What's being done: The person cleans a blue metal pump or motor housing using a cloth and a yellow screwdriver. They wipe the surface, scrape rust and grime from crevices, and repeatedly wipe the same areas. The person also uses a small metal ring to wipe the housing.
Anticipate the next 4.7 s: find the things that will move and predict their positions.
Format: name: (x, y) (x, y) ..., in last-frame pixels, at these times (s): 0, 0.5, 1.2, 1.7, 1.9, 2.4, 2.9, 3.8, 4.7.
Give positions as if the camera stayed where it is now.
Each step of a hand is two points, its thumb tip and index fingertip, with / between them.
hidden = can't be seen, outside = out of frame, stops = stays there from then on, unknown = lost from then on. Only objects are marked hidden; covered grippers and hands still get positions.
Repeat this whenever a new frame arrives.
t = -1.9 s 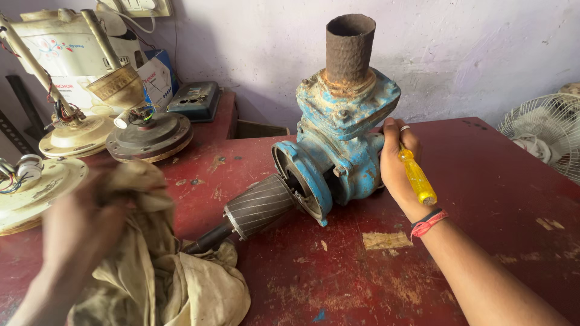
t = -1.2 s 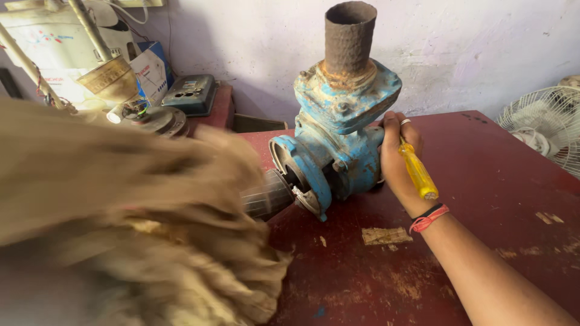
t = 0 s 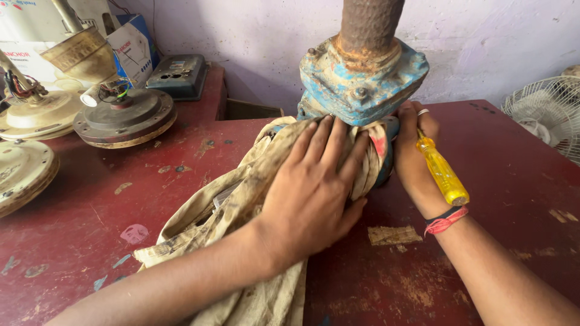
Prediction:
dirty beige cloth: (245, 204) (258, 227) (262, 245) (257, 226) (239, 224) (257, 241) (182, 202) (172, 265) (172, 265)
yellow screwdriver: (437, 166) (435, 162) (436, 171) (438, 169) (441, 172) (445, 174) (439, 173) (509, 197) (390, 197)
blue metal pump with rusty pipe: (353, 125) (352, 130) (356, 131) (356, 133) (358, 136) (361, 137) (352, 135) (357, 136) (352, 133)
left hand: (365, 202)/(361, 129) (295, 105)/(281, 123) (326, 149)/(315, 150) (288, 92)/(274, 112) (275, 80)/(269, 96) (322, 134)/(310, 134) (138, 59)/(131, 57) (304, 120)/(305, 109) (295, 122)/(299, 94)
right hand: (406, 104)/(386, 114) (407, 102)/(389, 116) (410, 106)/(392, 112) (411, 107)/(394, 116) (415, 111)/(397, 113) (416, 113)/(400, 114) (415, 111)/(400, 122) (480, 88)/(470, 83) (337, 139)/(346, 136)

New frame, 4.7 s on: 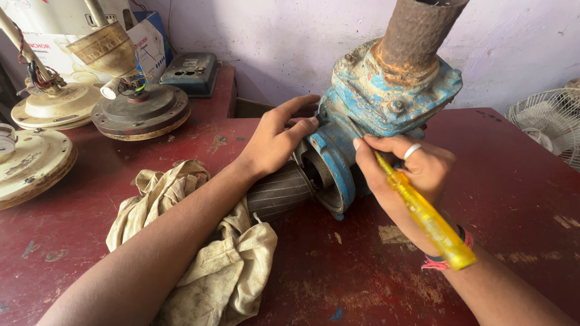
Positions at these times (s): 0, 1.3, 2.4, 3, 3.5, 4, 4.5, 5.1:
yellow screwdriver: (410, 196) (365, 143) (255, 77) (257, 81) (254, 66) (260, 86) (294, 133) (379, 194)
left hand: (315, 121)/(319, 94) (341, 130)/(344, 114) (325, 102)/(316, 101) (329, 101)/(317, 100) (325, 99)/(314, 98) (327, 103)/(315, 103) (338, 122)/(324, 116) (349, 163)/(346, 134)
right hand: (359, 139)/(367, 136) (342, 157)/(363, 130) (353, 155)/(360, 161) (352, 154)/(359, 161) (353, 154)/(360, 161) (354, 154)/(360, 158) (355, 154)/(363, 143) (350, 177)/(370, 163)

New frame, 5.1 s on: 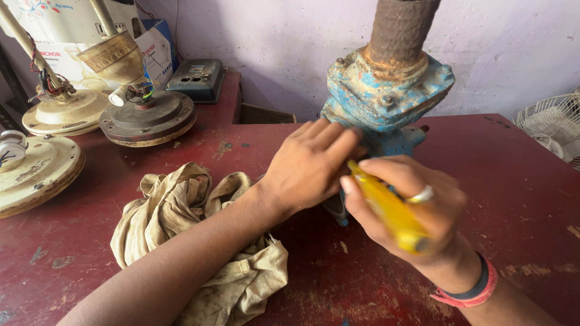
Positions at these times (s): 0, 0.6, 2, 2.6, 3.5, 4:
yellow screwdriver: (382, 201) (451, 155) (418, 190) (436, 194) (430, 185) (439, 186)
left hand: (353, 170)/(350, 141) (348, 153)/(323, 109) (354, 169)/(329, 106) (355, 166)/(330, 105) (352, 168)/(330, 106) (348, 166)/(331, 105)
right hand: (353, 183)/(373, 169) (416, 136)/(426, 137) (382, 145)/(402, 167) (390, 157)/(403, 174) (400, 161)/(418, 169) (396, 160)/(414, 171)

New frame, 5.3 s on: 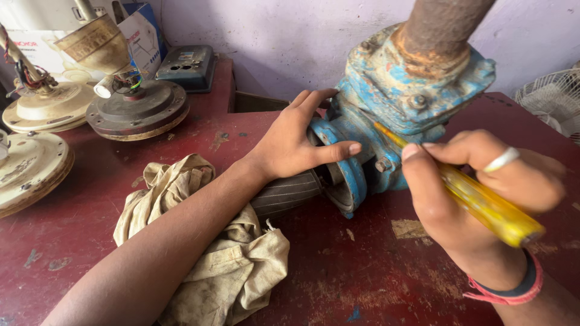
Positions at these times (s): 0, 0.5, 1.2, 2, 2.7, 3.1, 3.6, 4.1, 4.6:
yellow screwdriver: (460, 187) (427, 175) (408, 178) (429, 179) (422, 187) (454, 205) (411, 179) (423, 193) (423, 203)
left hand: (353, 153)/(334, 89) (356, 154)/(334, 88) (353, 156)/(331, 90) (358, 164)/(336, 91) (357, 165)/(334, 92) (355, 161)/(333, 90) stops
right hand: (411, 143)/(430, 160) (393, 147)/(410, 156) (386, 164)/(396, 146) (386, 153)/(399, 145) (389, 156)/(400, 154) (413, 174)/(398, 182) (386, 163)/(396, 155) (387, 170)/(399, 160) (378, 159)/(388, 151)

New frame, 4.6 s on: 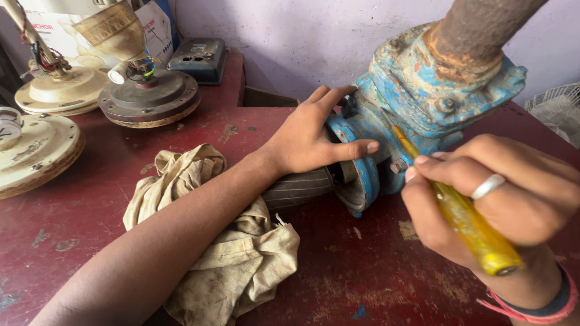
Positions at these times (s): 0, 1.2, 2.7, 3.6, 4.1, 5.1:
yellow screwdriver: (448, 199) (440, 199) (421, 177) (425, 199) (411, 206) (366, 169)
blue metal pump with rusty pipe: (405, 127) (410, 126) (404, 119) (406, 119) (402, 121) (397, 113)
left hand: (372, 153)/(352, 84) (372, 154)/(353, 84) (369, 146)/(349, 83) (367, 139)/(348, 84) (367, 143)/(350, 85) (354, 123)/(348, 80)
right hand: (403, 153)/(414, 146) (407, 163)/(415, 161) (392, 150)/(399, 153) (397, 166)/(397, 174) (370, 173)/(376, 172) (333, 225)/(357, 200)

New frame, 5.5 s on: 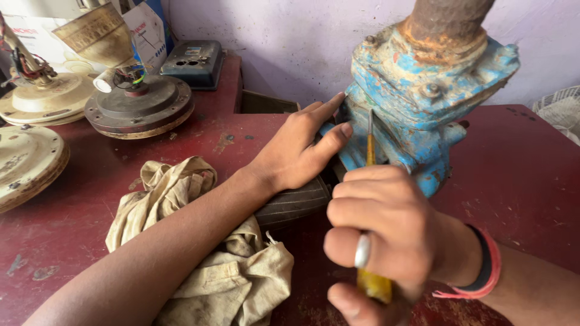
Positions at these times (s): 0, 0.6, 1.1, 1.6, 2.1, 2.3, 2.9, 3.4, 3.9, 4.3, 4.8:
yellow screwdriver: (372, 217) (357, 186) (355, 190) (353, 185) (356, 183) (357, 184) (363, 191) (359, 193) (384, 192) (382, 208) (382, 221)
blue metal pump with rusty pipe: (401, 129) (398, 126) (399, 124) (398, 125) (401, 128) (400, 126) (402, 130) (415, 126) (410, 127) (418, 134) (412, 135)
left hand: (349, 125)/(341, 85) (345, 126)/(338, 88) (346, 126)/(337, 91) (348, 126)/(337, 89) (348, 128)/(338, 91) (348, 127)/(337, 91) (342, 113)/(331, 114) (338, 124)/(343, 125) (339, 126)/(340, 124) (341, 129)/(344, 128) (339, 125)/(342, 128)
right hand: (341, 266)/(373, 239) (328, 254)/(346, 224) (337, 245)/(353, 218) (332, 252)/(347, 222) (329, 243)/(349, 213) (332, 244)/(355, 218) (328, 248)/(349, 218) (294, 262)/(322, 229) (321, 266)/(348, 233) (333, 257)/(361, 234) (323, 267)/(348, 237)

